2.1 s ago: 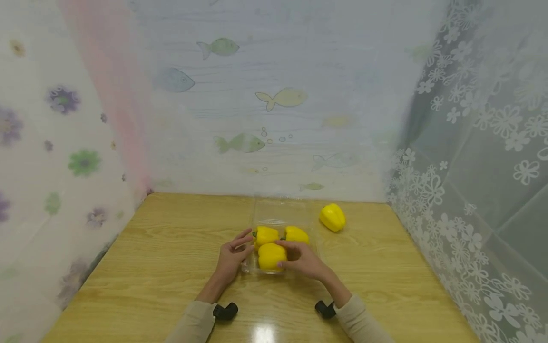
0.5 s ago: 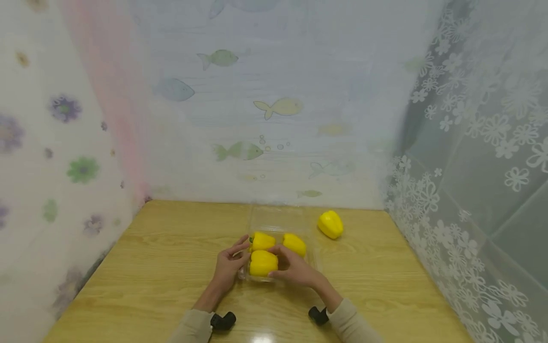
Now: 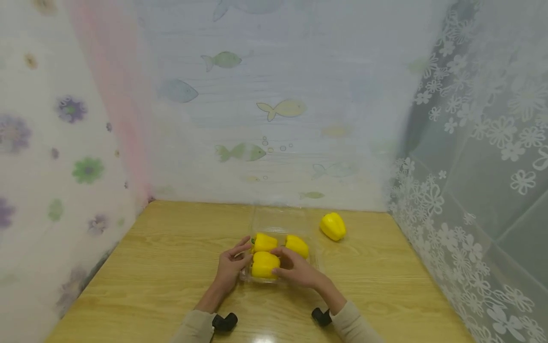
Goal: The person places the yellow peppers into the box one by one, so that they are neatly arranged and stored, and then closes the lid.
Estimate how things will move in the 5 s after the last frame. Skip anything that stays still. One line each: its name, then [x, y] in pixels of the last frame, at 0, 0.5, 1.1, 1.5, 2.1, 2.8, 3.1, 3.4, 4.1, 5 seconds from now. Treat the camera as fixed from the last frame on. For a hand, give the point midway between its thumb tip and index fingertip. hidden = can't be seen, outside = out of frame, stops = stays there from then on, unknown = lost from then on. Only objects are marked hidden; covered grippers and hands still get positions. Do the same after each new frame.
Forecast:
right hand: [268, 261] [268, 261] [285, 242] [309, 227] [337, 219] [336, 228] [334, 227] [333, 226] [332, 221] [330, 217]

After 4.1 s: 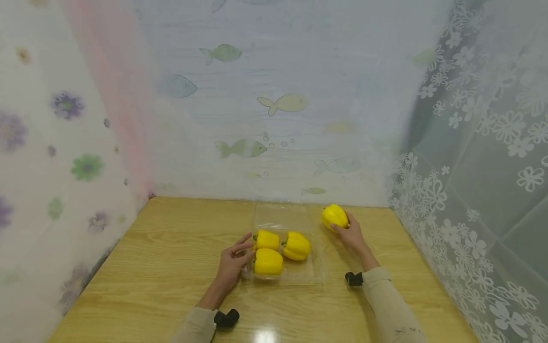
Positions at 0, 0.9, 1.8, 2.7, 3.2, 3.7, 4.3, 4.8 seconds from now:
yellow bell pepper: [335, 217] [333, 213] [328, 218] [321, 225] [313, 232] [303, 249] [301, 256] [301, 258]
right hand: [334, 217] [332, 213] [330, 218] [323, 225] [316, 233] [305, 247] [300, 254] [300, 255]

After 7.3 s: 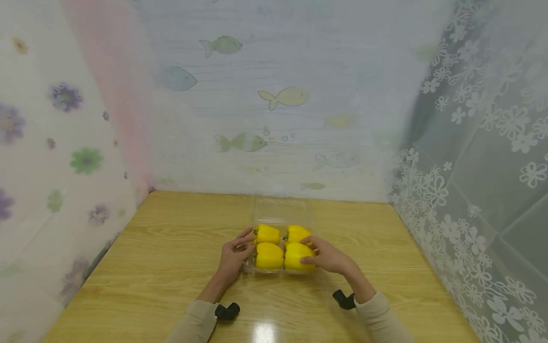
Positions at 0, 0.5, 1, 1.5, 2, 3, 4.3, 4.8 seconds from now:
right hand: [298, 251] [297, 251] [297, 253] [299, 252] [304, 248] [316, 229] [310, 215] [309, 213]

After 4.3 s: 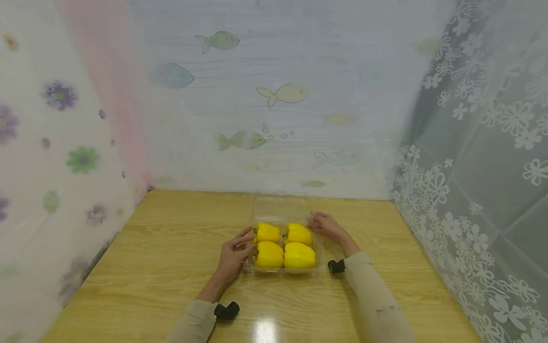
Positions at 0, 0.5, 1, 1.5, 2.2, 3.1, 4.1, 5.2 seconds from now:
clear plastic box with hinged lid: [283, 238] [283, 238] [283, 235] [283, 228] stops
right hand: [310, 213] [309, 211] [309, 206] [309, 203] [310, 196] [312, 194] stops

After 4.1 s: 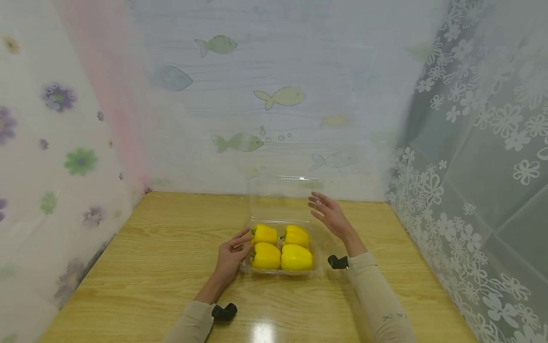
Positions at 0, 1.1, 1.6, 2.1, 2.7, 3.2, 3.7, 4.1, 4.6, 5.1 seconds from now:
clear plastic box with hinged lid: [282, 230] [282, 230] [282, 233] [281, 237] [282, 243] [282, 244] stops
left hand: [250, 242] [250, 241] [250, 240] [250, 241] [250, 240] [247, 242] [241, 231] [242, 233] stops
right hand: [311, 198] [313, 197] [314, 199] [315, 209] [316, 220] [315, 228] [316, 237] [319, 245] [317, 250] [315, 251]

